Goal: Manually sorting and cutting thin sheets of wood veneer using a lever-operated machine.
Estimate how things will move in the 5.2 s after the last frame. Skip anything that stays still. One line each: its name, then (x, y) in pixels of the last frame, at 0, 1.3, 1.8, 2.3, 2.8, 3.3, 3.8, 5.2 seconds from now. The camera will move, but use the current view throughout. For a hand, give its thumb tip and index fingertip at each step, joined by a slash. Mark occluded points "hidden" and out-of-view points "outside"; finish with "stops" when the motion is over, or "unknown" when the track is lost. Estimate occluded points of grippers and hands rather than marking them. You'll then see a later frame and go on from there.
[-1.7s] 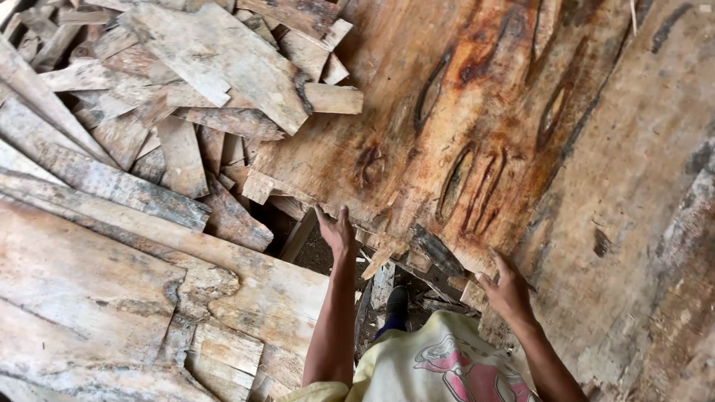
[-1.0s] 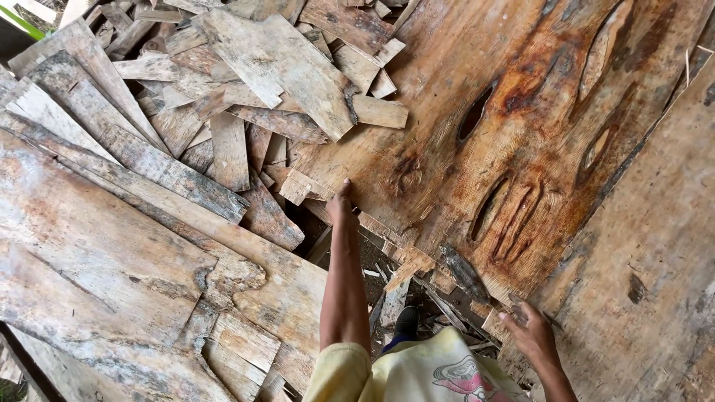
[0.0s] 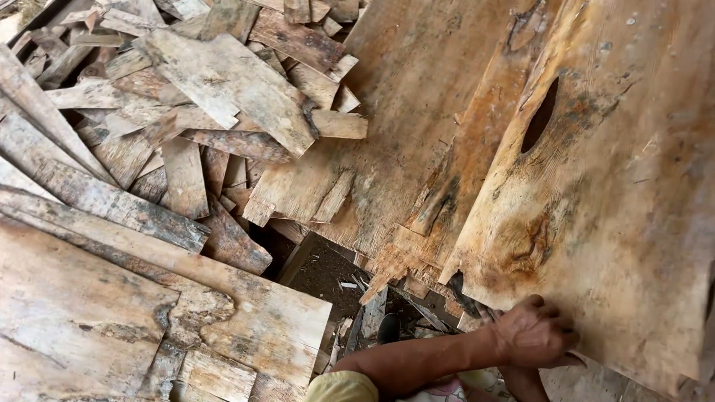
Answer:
large veneer sheet with knot holes: (603, 190) (592, 198) (645, 208) (626, 207) (636, 229) (606, 225) (600, 209) (579, 163)
pale veneer sheet with a split: (385, 123) (388, 121) (513, 147) (488, 153) (494, 139) (468, 97) stops
left hand: (498, 314)/(530, 312) (328, 216)/(323, 218) (457, 268)/(460, 250) (459, 289)/(438, 243) (479, 307)/(499, 268) (479, 321)/(504, 284) (490, 311)/(516, 291) outside/(546, 387)
right hand: (513, 310)/(533, 314) (582, 343)/(566, 336) (590, 341)/(583, 331) (551, 334)/(546, 333) (542, 349)/(534, 346) (569, 400)/(581, 400) outside outside

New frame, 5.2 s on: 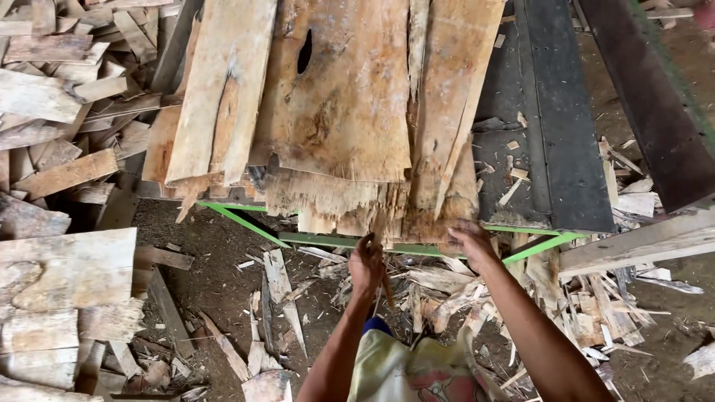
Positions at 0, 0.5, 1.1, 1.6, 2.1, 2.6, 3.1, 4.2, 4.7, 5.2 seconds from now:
long narrow veneer strip: (456, 95) (458, 96) (516, 124) (564, 129) (578, 146) (571, 131) (559, 129) (471, 139) (430, 141) (452, 168)
green cutter lever with blade: (659, 95) (659, 95) (659, 95) (659, 95) outside outside outside outside outside outside
left hand: (375, 248)/(371, 233) (415, 276)/(409, 263) (497, 259)/(479, 247) (549, 225)/(549, 209) (548, 226)/(552, 216) (554, 220)/(547, 198) (542, 217)/(540, 194) (487, 186)/(487, 198) (450, 155)/(438, 160) (484, 180)/(481, 184)
right hand: (450, 227)/(454, 217) (468, 177)/(472, 178) (555, 176)/(555, 176) (612, 257)/(614, 248) outside outside (696, 322)/(693, 304) (691, 313)/(700, 303) (687, 306)/(692, 300) (684, 305)/(685, 296)

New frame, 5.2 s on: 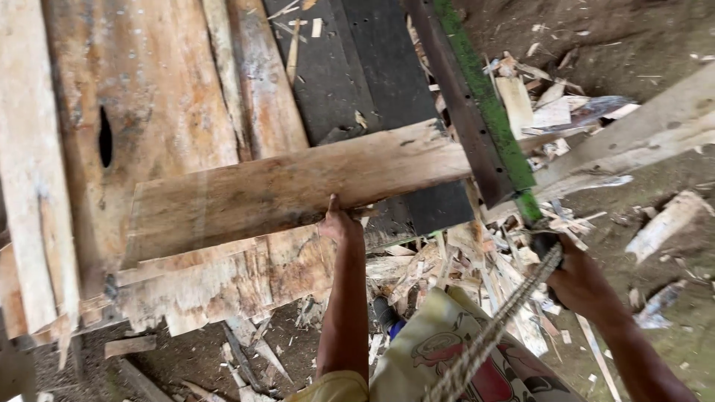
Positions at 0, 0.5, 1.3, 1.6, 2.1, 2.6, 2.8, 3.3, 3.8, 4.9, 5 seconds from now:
long narrow veneer strip: (302, 190) (306, 178) (292, 173) (318, 163) (310, 169) (315, 167) (321, 174) (412, 170) (421, 109) (397, 110) (400, 136)
green cutter lever with blade: (480, 100) (510, 95) (523, 115) (526, 130) (541, 128) (519, 128) (512, 123) (517, 103) (502, 87) (481, 101) (497, 102)
left hand: (329, 194)/(332, 197) (360, 190)/(364, 200) (328, 162)/(338, 160) (371, 166)/(371, 161) (269, 290)/(240, 297) (255, 258)/(214, 276) (257, 275)/(234, 283) (384, 292)/(387, 287) (430, 210)/(429, 206) (406, 223)/(403, 223) (397, 248)/(403, 240)
right hand: (529, 265)/(536, 248) (577, 257)/(569, 239) (553, 261)/(552, 240) (550, 271)/(548, 243) (551, 279)/(560, 250) (542, 275)/(549, 247) (543, 277)/(546, 247) (552, 276)/(557, 248) (548, 261)/(558, 236) (519, 270)/(528, 251) (527, 271)/(537, 252)

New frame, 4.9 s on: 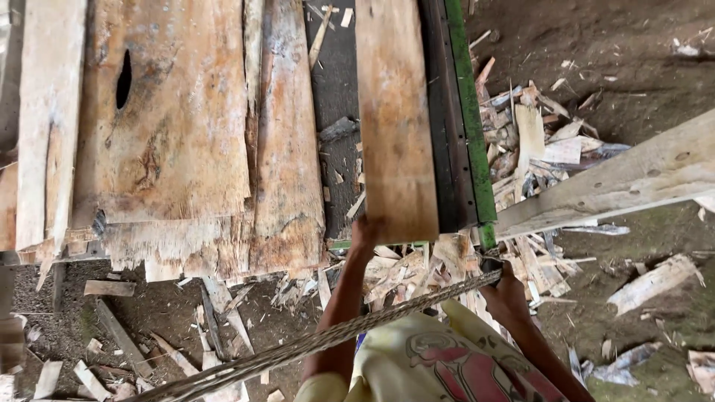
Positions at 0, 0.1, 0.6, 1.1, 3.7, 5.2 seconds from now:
long narrow veneer strip: (397, 112) (391, 134) (253, 192) (29, 298) hidden hidden
green cutter lever with blade: (467, 112) (480, 114) (456, 101) (456, 101) (456, 101) (463, 111)
tapered orange veneer piece: hidden hidden hidden hidden (495, 216) (416, 160)
left hand: (386, 219)/(385, 219) (368, 238)/(377, 234) (330, 295)/(327, 286) (139, 343)/(161, 338) (357, 322)/(352, 309) (411, 217)/(403, 205)
right hand: (479, 281)/(493, 266) (486, 282)/(500, 268) (492, 216)/(501, 202) unknown

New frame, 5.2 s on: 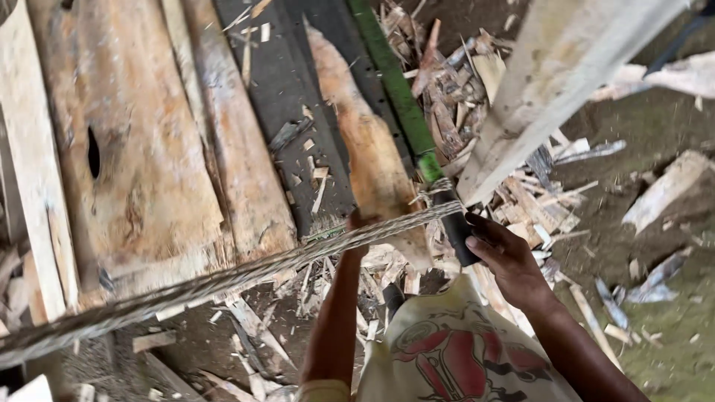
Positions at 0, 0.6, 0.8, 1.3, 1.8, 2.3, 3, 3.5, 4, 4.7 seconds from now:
green cutter lever with blade: (391, 84) (405, 64) (401, 57) (414, 77) (408, 78) (412, 74) (422, 69) (412, 48) (408, 58) (404, 49)
tapered orange veneer piece: (369, 145) (361, 111) (361, 98) (364, 97) (330, 123) (319, 149) (324, 177) (323, 169) (329, 190) (328, 156)
thin veneer sliver: hidden hidden hidden hidden hidden (393, 175) (502, 249) hidden hidden hidden
left hand: (381, 202)/(372, 192) (372, 165)/(367, 155) (370, 152)/(368, 143) (372, 149)/(370, 144) (357, 172)/(348, 166) (336, 220)/(342, 214) (325, 238)/(339, 233) (325, 255)/(297, 243) (355, 275)/(316, 277) (346, 249)/(343, 235)
right hand: (470, 244)/(466, 223) (466, 240)/(472, 209) (456, 222)/(471, 201) (459, 217)/(469, 203) (460, 222)/(471, 199) (469, 214)/(469, 201) (494, 249)/(497, 246) (494, 201)/(490, 192) (459, 217)/(468, 201) (460, 217)/(463, 190)

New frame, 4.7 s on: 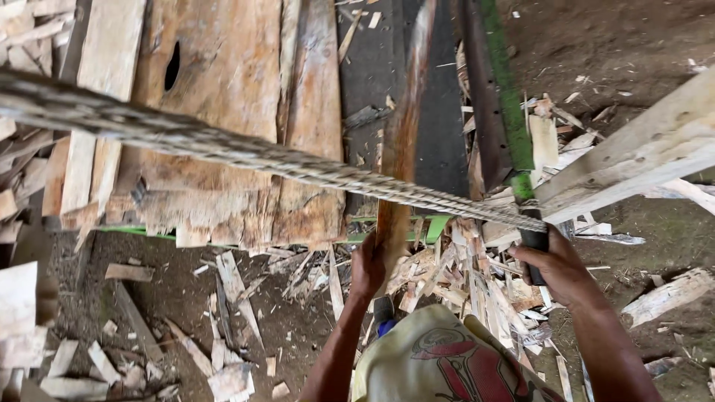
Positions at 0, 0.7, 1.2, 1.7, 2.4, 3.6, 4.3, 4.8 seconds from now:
green cutter lever with blade: (500, 89) (501, 85) (500, 99) (474, 111) (489, 99) (514, 107) (498, 118) (490, 119)
tapered orange veneer piece: (402, 151) (445, 123) (449, 126) (439, 118) (419, 134) (389, 124) (346, 93) (362, 154)
left hand: (382, 240)/(383, 227) (434, 189)/(420, 161) (441, 177)/(426, 149) (435, 178)/(417, 146) (391, 202)/(373, 179) (323, 112)/(337, 99) (356, 158)/(356, 154) (343, 167)/(356, 173)
right hand: (511, 250)/(517, 229) (510, 246)/(524, 215) (509, 250)/(526, 231) (479, 259)/(493, 245) (500, 253)/(516, 232) (522, 245)/(535, 227) (509, 259)/(526, 240) (493, 249)/(515, 236)

